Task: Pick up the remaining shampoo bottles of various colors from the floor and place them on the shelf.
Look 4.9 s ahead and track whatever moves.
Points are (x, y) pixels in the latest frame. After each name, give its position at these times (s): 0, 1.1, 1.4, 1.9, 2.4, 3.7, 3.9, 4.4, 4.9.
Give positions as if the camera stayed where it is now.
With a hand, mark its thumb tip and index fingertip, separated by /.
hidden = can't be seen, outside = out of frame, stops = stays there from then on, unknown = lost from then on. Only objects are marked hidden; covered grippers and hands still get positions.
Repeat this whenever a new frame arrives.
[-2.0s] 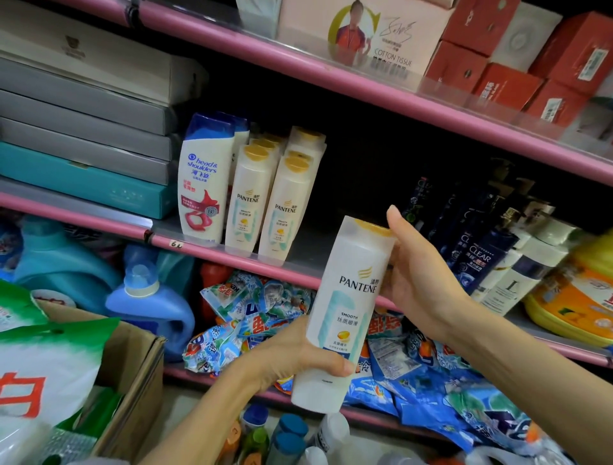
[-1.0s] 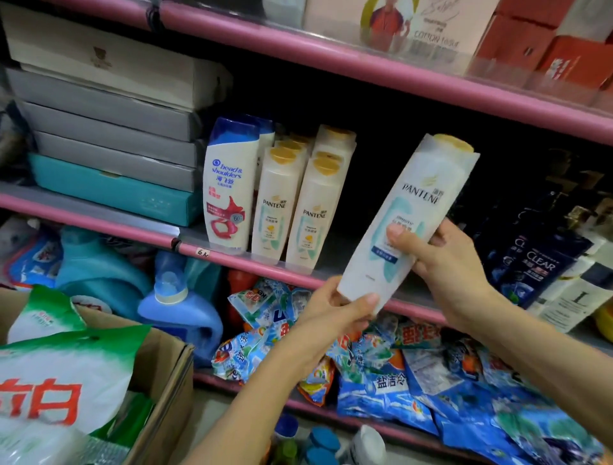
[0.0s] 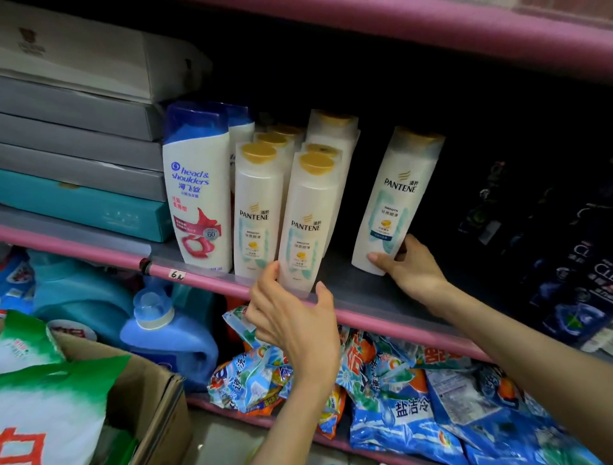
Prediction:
large white Pantene bottle: (396, 201) (364, 162) (359, 162) (355, 151) (354, 144) (351, 125) (349, 117) hidden hidden
left hand: (321, 284)/(278, 266) (320, 282)/(278, 266) (318, 289)/(275, 271) (327, 293)/(283, 267) (325, 292)/(284, 267) (323, 288)/(279, 264) (318, 281)/(274, 261) (310, 363)/(302, 353) outside
right hand: (369, 252)/(380, 236) (328, 216)/(354, 196) (327, 211)/(345, 196) (326, 210)/(336, 195) (324, 212)/(335, 194) (323, 215)/(332, 199) (329, 213)/(340, 200) (381, 306)/(376, 294) outside

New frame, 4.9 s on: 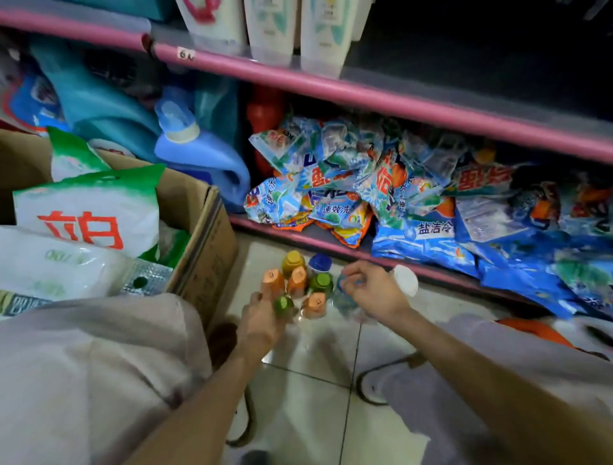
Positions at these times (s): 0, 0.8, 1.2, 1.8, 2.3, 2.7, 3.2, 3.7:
orange shampoo bottle: (315, 305) (308, 300) (314, 306) (383, 233) outside outside outside outside
green shampoo bottle: (284, 306) (287, 300) (282, 304) (291, 205) (276, 42) (288, 48) outside outside
left hand: (286, 314)/(275, 289) (284, 310)/(281, 291) (282, 311)/(277, 295) (297, 165)/(278, 161) (234, 6)/(229, 5) (255, 14)/(257, 21) outside outside
right hand: (345, 282)/(341, 275) (325, 312)/(308, 291) (319, 308)/(314, 292) (400, 188)/(395, 134) outside outside (397, 20)/outside (456, 32)/outside

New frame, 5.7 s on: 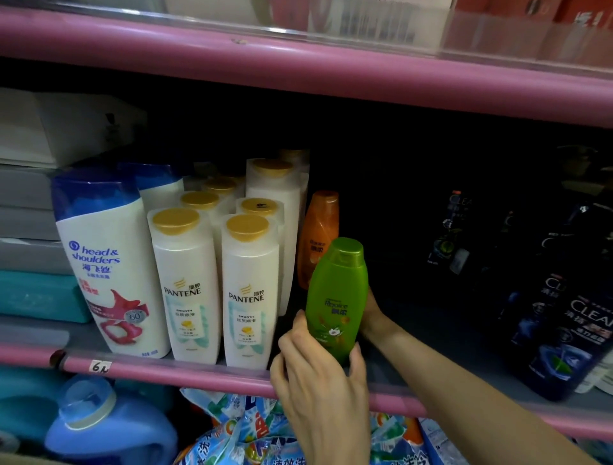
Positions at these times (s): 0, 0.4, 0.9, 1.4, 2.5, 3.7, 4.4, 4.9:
green shampoo bottle: (337, 299) (335, 299) (324, 269) (315, 258) (314, 234) stops
orange shampoo bottle: outside outside outside outside outside hidden outside (323, 443)
green shampoo bottle: outside outside outside outside outside hidden outside (501, 400)
left hand: (368, 368)/(310, 324) (356, 363)/(303, 317) (343, 404)/(319, 358) (351, 399)/(346, 368) outside outside outside (324, 346)/(321, 293)
right hand: (329, 273)/(322, 281) (333, 351)/(334, 326) (315, 303)/(328, 274) (311, 289)/(326, 266) outside/(325, 445) outside outside (545, 349)/(544, 317)

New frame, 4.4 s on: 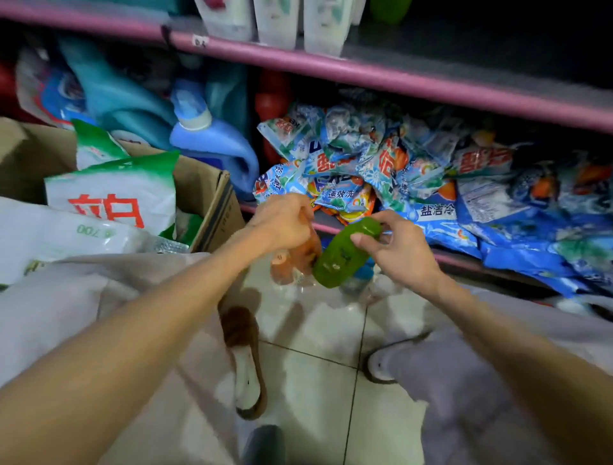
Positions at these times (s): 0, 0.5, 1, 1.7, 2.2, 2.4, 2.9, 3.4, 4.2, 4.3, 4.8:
orange shampoo bottle: (305, 247) outside outside outside outside outside outside outside outside outside outside
green shampoo bottle: (346, 253) outside outside outside outside stops
left hand: (306, 224)/(316, 216) outside outside outside (422, 36)/outside (428, 37)/outside (422, 40)/outside (408, 28)/outside (407, 31)/outside (406, 24)/outside (477, 14)/outside
right hand: (351, 234)/(360, 223) outside outside outside (397, 21)/outside outside outside outside outside outside (486, 21)/outside

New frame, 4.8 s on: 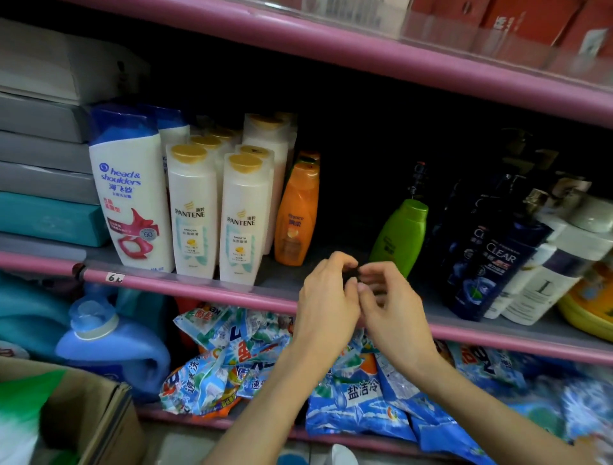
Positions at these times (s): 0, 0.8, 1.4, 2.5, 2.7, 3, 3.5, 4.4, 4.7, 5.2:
green shampoo bottle: (399, 240) (328, 234) (300, 224) stops
orange shampoo bottle: outside outside outside outside outside outside outside outside (207, 454) (288, 265)
yellow shampoo bottle: outside outside outside outside outside outside (214, 464) (235, 442) (320, 400) (414, 256)
left hand: (352, 276)/(358, 260) (321, 275)/(304, 237) (307, 274)/(271, 231) (304, 288)/(302, 255) (288, 337)/(299, 328) (232, 446)/(241, 442) outside outside/(173, 453) (234, 390)/(211, 376) (310, 214)/(301, 179)
right hand: (359, 281)/(357, 268) (315, 278)/(315, 261) (290, 266)/(302, 254) (307, 263)/(316, 247) (326, 301)/(322, 290) (280, 417)/(279, 404) (221, 464)/(216, 432) (241, 429)/(244, 408) (330, 390)/(327, 358) (429, 226)/(431, 207)

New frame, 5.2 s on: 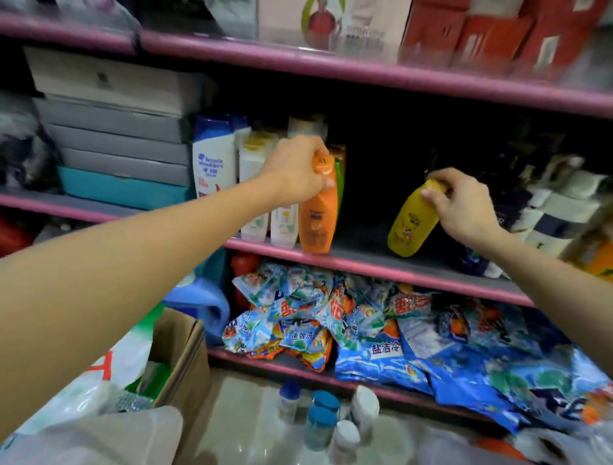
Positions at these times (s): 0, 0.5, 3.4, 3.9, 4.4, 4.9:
left hand: (334, 179)/(328, 157) (333, 181)/(331, 158) (329, 233)/(299, 203) stops
right hand: (423, 190)/(427, 178) (382, 194)/(390, 168) unknown

